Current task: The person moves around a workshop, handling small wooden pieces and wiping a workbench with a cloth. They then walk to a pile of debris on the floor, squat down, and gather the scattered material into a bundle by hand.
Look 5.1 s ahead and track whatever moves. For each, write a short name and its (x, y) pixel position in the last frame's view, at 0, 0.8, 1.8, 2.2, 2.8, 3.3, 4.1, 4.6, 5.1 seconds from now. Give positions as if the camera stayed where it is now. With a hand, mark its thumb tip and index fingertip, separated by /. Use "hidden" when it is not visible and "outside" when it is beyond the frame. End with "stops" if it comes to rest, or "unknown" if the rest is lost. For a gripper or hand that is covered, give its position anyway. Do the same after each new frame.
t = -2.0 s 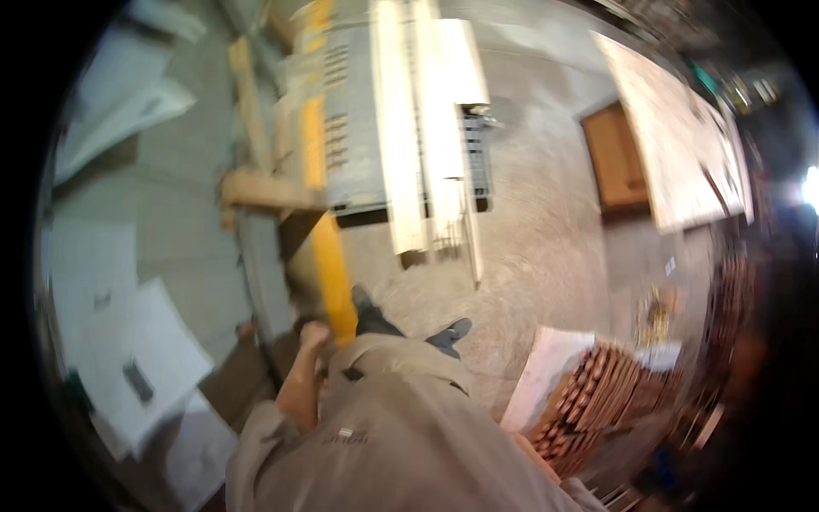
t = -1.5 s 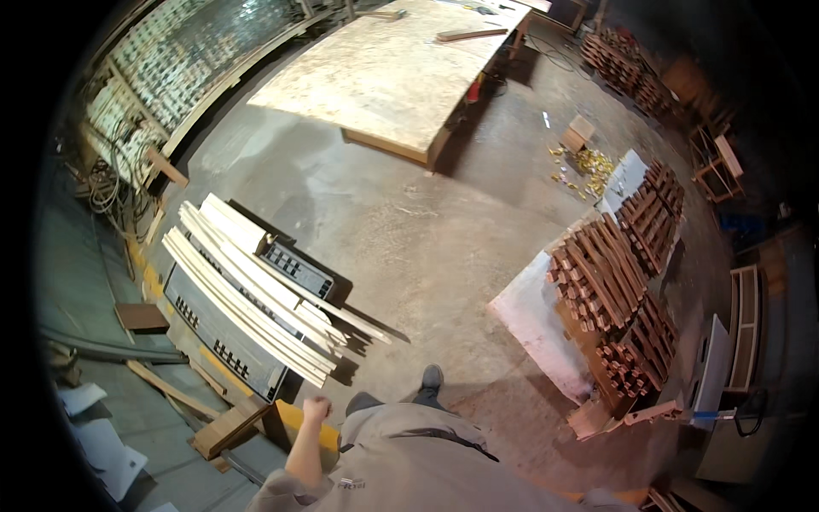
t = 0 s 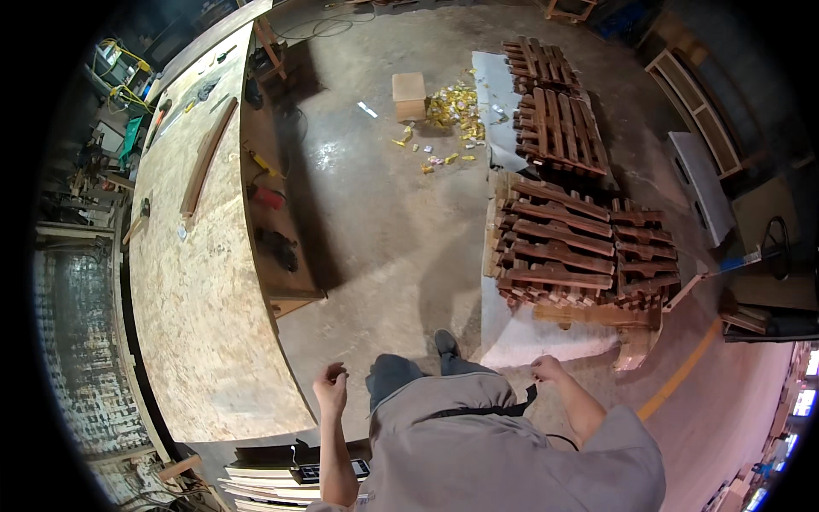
green tape measure: hidden hidden (223, 52) (223, 52) (223, 52) (223, 52) (220, 63) (213, 75) (213, 75)
white round disc: hidden hidden (203, 64) (203, 64) (203, 64) (205, 64) (189, 107) stops
short yellow wooden strip: hidden hidden (213, 54) (213, 54) (213, 54) (215, 52) (186, 101) stops
small brown wooden block: hidden hidden (233, 45) (233, 45) (233, 45) (221, 51) (198, 83) stops
small pale wooden peg: hidden hidden hidden hidden hidden (201, 56) (201, 56) (201, 55) (186, 77)
left hand: (340, 373)/(340, 364) (274, 194)/(276, 187) (224, 117)/(215, 115) (222, 95)/(209, 96) (216, 68)/(209, 71) (222, 56)/(217, 57) (226, 61)/(220, 63) (206, 57)/(204, 57) (195, 73)/(193, 74)
right hand: (530, 368)/(530, 368) (442, 260)/(445, 263) (419, 143)/(420, 143) (417, 155)/(416, 157) (386, 49)/(387, 50) (344, 27)/(345, 29) (259, 12)/(256, 13) (253, 18)/(249, 18) (249, 19)/(246, 20)

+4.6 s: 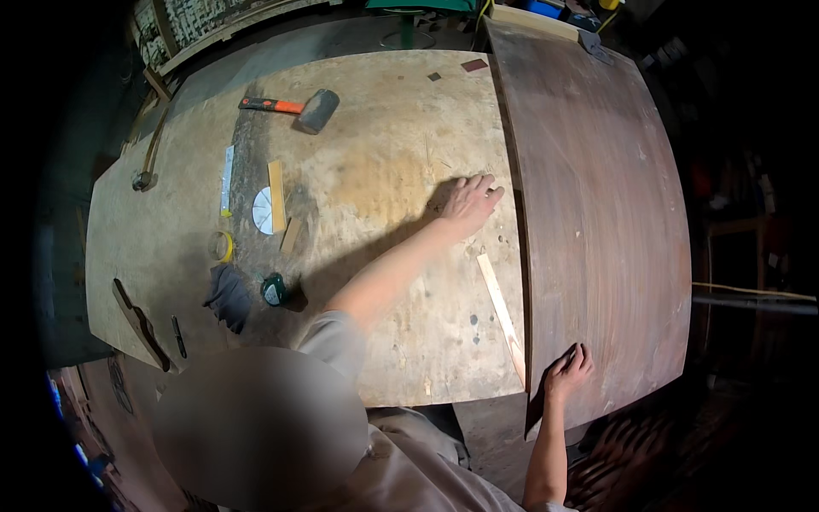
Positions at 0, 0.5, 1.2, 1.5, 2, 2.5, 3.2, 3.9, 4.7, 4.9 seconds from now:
small pale wooden peg: (489, 189) (317, 182) (261, 206) hidden hidden hidden hidden hidden hidden hidden
long pale wooden slat: (502, 316) (502, 316) (426, 318) hidden hidden hidden hidden hidden hidden hidden
small wooden stool: (322, 467) (322, 467) (322, 467) (322, 467) (322, 467) (322, 467) (322, 467) (317, 468) (289, 467) (267, 468)
left hand: (484, 205)/(492, 193) (338, 210)/(337, 203) (383, 493)/(383, 492) (386, 503)/(385, 499) outside (432, 497)/(434, 495) outside (352, 480)/(352, 478) (340, 486)/(341, 484) (322, 482)/(322, 480)
right hand: (570, 356)/(579, 344) (565, 351)/(573, 339) (424, 313)/(425, 300) (325, 423)/(319, 417) (322, 451)/(322, 446) (288, 470)/(286, 468) (270, 466)/(270, 463) (299, 456)/(293, 448) (285, 458)/(286, 452) (261, 450)/(261, 446)

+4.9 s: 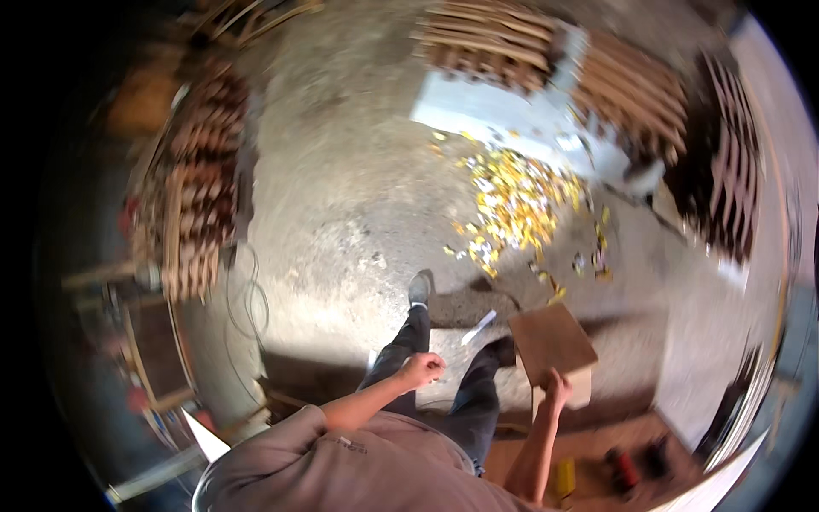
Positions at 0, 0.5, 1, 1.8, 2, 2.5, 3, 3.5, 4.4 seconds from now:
small wooden stool: (553, 346) (485, 256) (260, 148) (267, 151) (265, 155) (251, 142) stops
left hand: (441, 369)/(443, 366) (388, 285)/(390, 287) (247, 163)/(255, 160) (249, 149)/(252, 151) (249, 149)/(253, 152) (253, 157)/(256, 153) (273, 146)/(278, 143) (351, 94)/(357, 94) (340, 124)/(340, 125)
right hand: (553, 368)/(552, 373) (513, 297)/(511, 296) (267, 158)/(269, 160) (266, 163)/(271, 166) (241, 180)/(245, 183) (247, 173)/(250, 176) (297, 176)/(303, 177) (405, 157)/(409, 160) (591, 148)/(586, 153)

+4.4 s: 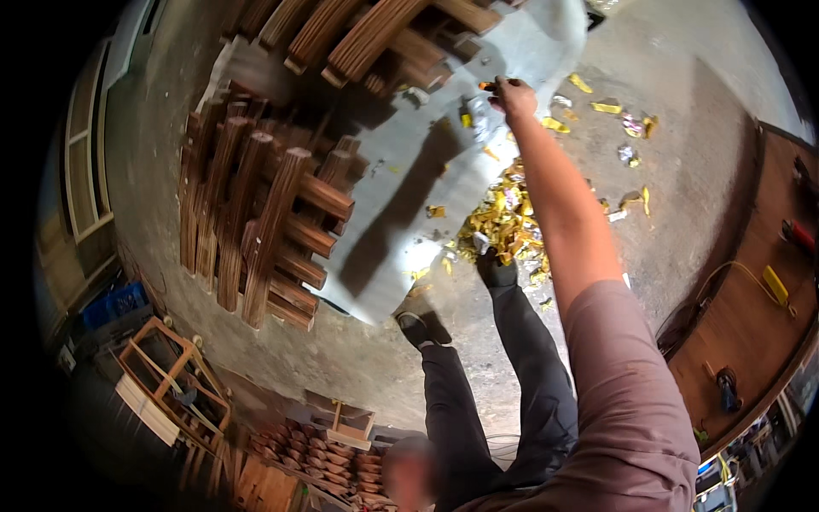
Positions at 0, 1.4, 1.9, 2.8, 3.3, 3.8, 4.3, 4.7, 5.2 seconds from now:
orange-handled hand tool: (496, 86) (635, 504) (690, 499) hidden hidden hidden hidden hidden hidden
pile of yellow and white tape scraps: (512, 220) (512, 220) (512, 220) (512, 220) (512, 220) (512, 220) (521, 204) (529, 225) (540, 238)
left hand: (417, 462)/(412, 454) (495, 443)/(494, 442) (511, 472)/(508, 463) (509, 486)/(507, 477) outside/(541, 511) (506, 344)/(474, 322) (456, 221)/(425, 225) (525, 229)/(490, 187) (531, 259)/(527, 228)
right hand: (504, 78)/(506, 86) (629, 483)/(629, 483) (667, 473)/(667, 472) (620, 463)/(620, 454) (648, 451)/(642, 448) (630, 312)/(625, 278) (518, 112)/(526, 88) (514, 217)/(498, 177) (549, 231)/(534, 222)

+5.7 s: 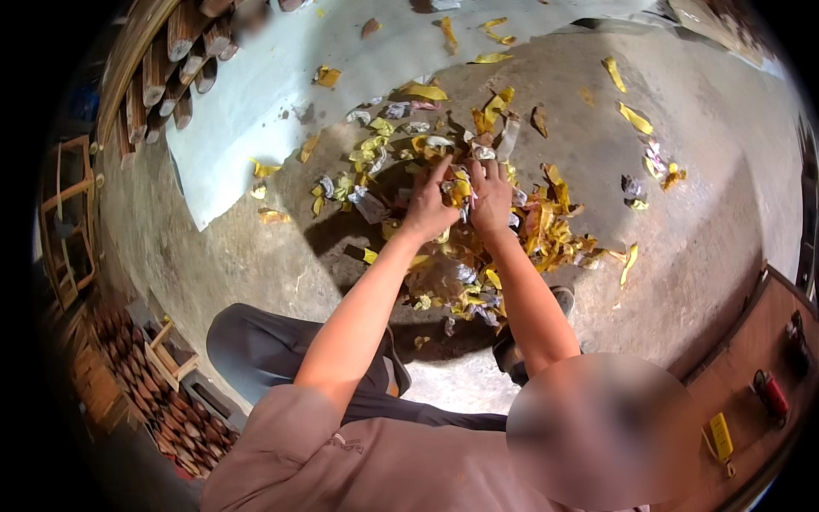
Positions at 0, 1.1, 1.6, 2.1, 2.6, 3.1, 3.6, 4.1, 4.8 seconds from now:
pile of yellow and white tape scraps: (463, 211) (438, 197) (446, 195) (467, 189) (474, 204) (428, 168) (426, 183) (424, 163) (418, 161)
left hand: (458, 202)/(447, 155) (471, 179)/(446, 153) (462, 180)/(452, 152) (464, 235)/(486, 176) (443, 203)/(468, 172) (447, 174)/(426, 174) (440, 167)/(400, 170) (450, 176)/(424, 169) (417, 179)/(397, 173)
right hand: (469, 179)/(472, 162) (476, 218)/(487, 207) (432, 303)/(421, 293) (451, 259)/(451, 252) (521, 258)/(563, 251) (433, 188)/(448, 171) (474, 289)/(502, 303) (439, 202)/(444, 186) (565, 128)/(588, 112)

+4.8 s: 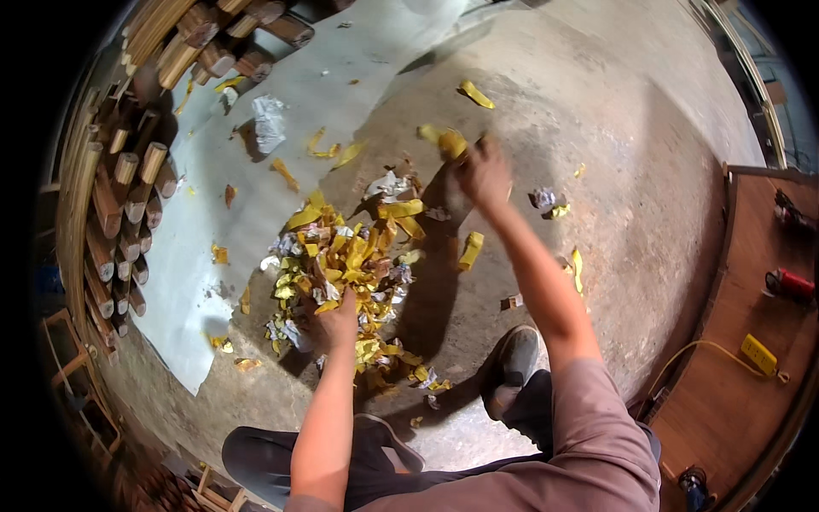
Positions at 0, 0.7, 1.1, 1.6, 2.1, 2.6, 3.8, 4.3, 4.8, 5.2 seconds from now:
pile of yellow and white tape scraps: (342, 271) (340, 282) (350, 273) (331, 289) (346, 268) (337, 294) (353, 296) (349, 301) (368, 284) (383, 283)
left hand: (347, 289)/(330, 289) (359, 290)/(329, 278) (356, 280)/(329, 264) (364, 284)/(350, 275) (370, 289)/(350, 272) (352, 281)/(332, 274) (348, 283)/(330, 272) (363, 268)/(350, 282) (359, 268)/(323, 275) (359, 271)/(323, 278)
right hand: (454, 177)/(470, 148) (349, 240)/(349, 225) (270, 146)/(264, 114) (288, 302)/(276, 307) (271, 358)/(262, 362) (278, 314)/(273, 300) (362, 269)/(368, 245) (362, 310)/(354, 290) (288, 353)/(274, 327) (401, 366)/(377, 360)

